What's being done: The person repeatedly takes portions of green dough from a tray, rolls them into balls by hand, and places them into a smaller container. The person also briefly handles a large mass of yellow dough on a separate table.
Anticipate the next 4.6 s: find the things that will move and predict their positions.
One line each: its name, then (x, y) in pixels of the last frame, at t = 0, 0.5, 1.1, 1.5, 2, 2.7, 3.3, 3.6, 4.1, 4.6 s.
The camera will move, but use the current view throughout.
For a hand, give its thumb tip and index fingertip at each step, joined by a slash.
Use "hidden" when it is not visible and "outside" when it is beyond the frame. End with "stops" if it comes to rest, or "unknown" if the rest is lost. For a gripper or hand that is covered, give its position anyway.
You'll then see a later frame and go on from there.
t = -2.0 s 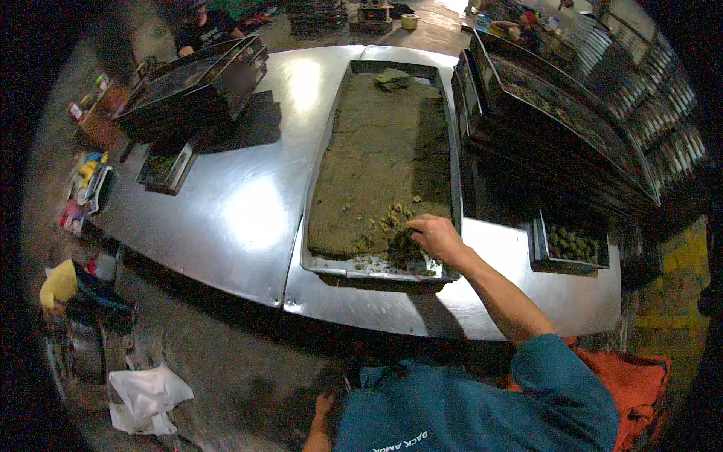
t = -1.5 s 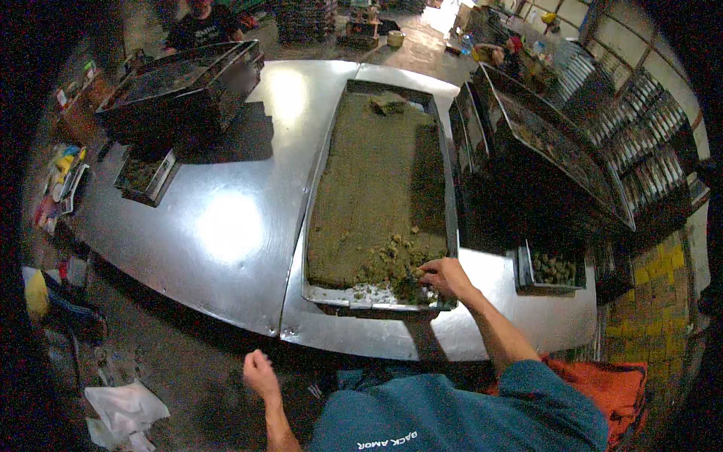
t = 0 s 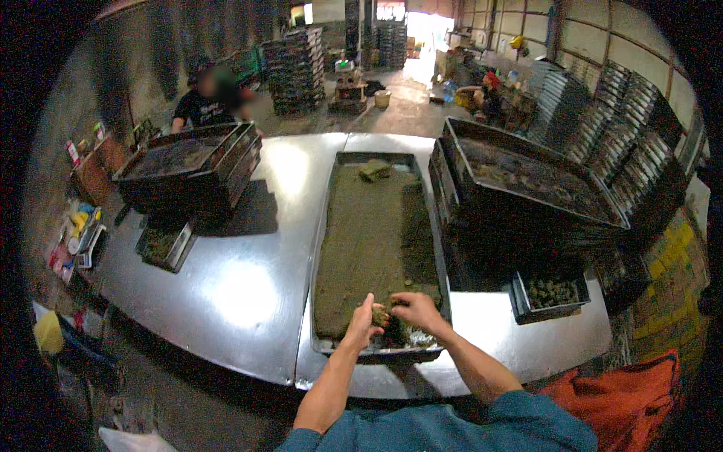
green dough ball: (380, 315) (377, 307) (351, 312) (333, 317) (359, 310) (366, 331) (370, 318) (367, 314) (368, 319) hidden
left hand: (370, 296)/(383, 308) (371, 286)/(378, 300) (349, 291)/(354, 293) (326, 296)/(336, 302) (349, 290)/(361, 300) (365, 308)/(375, 321) (369, 287)/(370, 305) (365, 297)/(374, 303) (370, 298)/(375, 309) (354, 290)/(355, 313)
right hand: (396, 308)/(394, 297) (408, 291)/(407, 296) (417, 280)/(418, 270) (411, 276)/(408, 278) (427, 286)/(419, 297) (403, 323)/(405, 320) (398, 303)/(395, 307) (399, 301)/(397, 304) (394, 301)/(395, 309) (426, 285)/(424, 305)

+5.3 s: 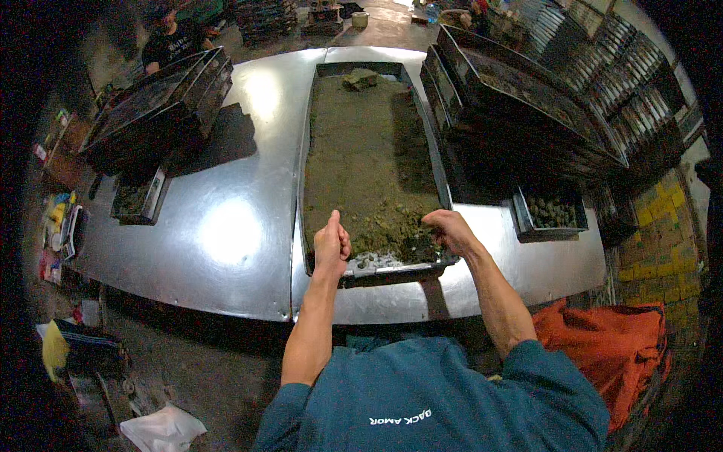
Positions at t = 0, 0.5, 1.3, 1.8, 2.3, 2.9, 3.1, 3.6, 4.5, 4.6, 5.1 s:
green dough ball: (436, 232) (416, 228) (415, 230) hidden hidden hidden hidden hidden hidden hidden hidden
green dough ball: hidden hidden hidden hidden hidden hidden hidden (408, 228) (396, 226) (409, 227) (389, 215)
left hand: (337, 215)/(344, 234) (342, 209)/(352, 226) (335, 216)/(351, 224) (499, 204)/(494, 210) (419, 198)/(406, 190) (379, 230)/(376, 223) (376, 242)/(374, 237) (402, 196)/(411, 211) (394, 220)/(390, 223) (405, 218)/(405, 218) (383, 196)/(389, 208)
right hand: (429, 217)/(426, 222) (416, 203)/(417, 225) (424, 208)/(411, 220) (514, 227)/(513, 227) (456, 234)/(451, 222) (435, 249)/(432, 247) (440, 257)/(438, 255) (416, 228)/(409, 213) (409, 218)/(416, 225) (413, 217)/(419, 218) (421, 193)/(421, 203)

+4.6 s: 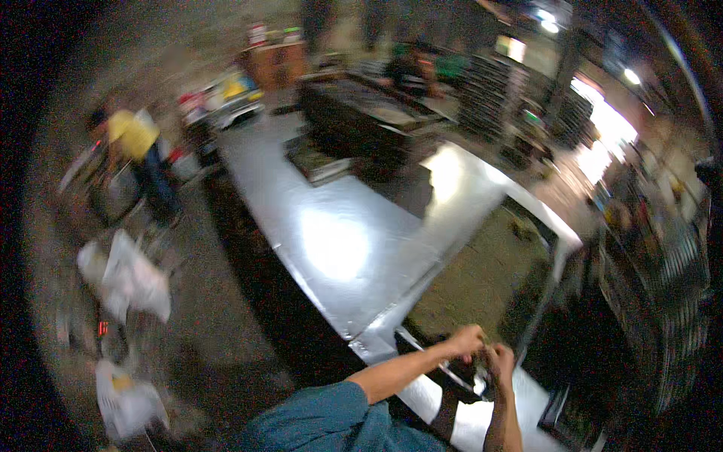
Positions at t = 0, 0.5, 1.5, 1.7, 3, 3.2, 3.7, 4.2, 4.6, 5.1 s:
green dough ball: (479, 353) (475, 333) (467, 323) (465, 320) hidden hidden hidden hidden hidden hidden
left hand: (482, 344)/(481, 345) (482, 318)/(478, 329) (476, 321)/(468, 321) (473, 304)/(473, 317) (558, 371)/(556, 358) (452, 362)/(447, 352) outside unknown
right hand: (487, 348)/(489, 353) (505, 336)/(499, 343) (503, 343)/(496, 345) (510, 346)/(496, 350) (594, 392)/(589, 389) (530, 366)/(535, 345) (265, 415)/(257, 406) (120, 427)/(125, 428) (105, 404)/(103, 395) (94, 400)/(91, 392)

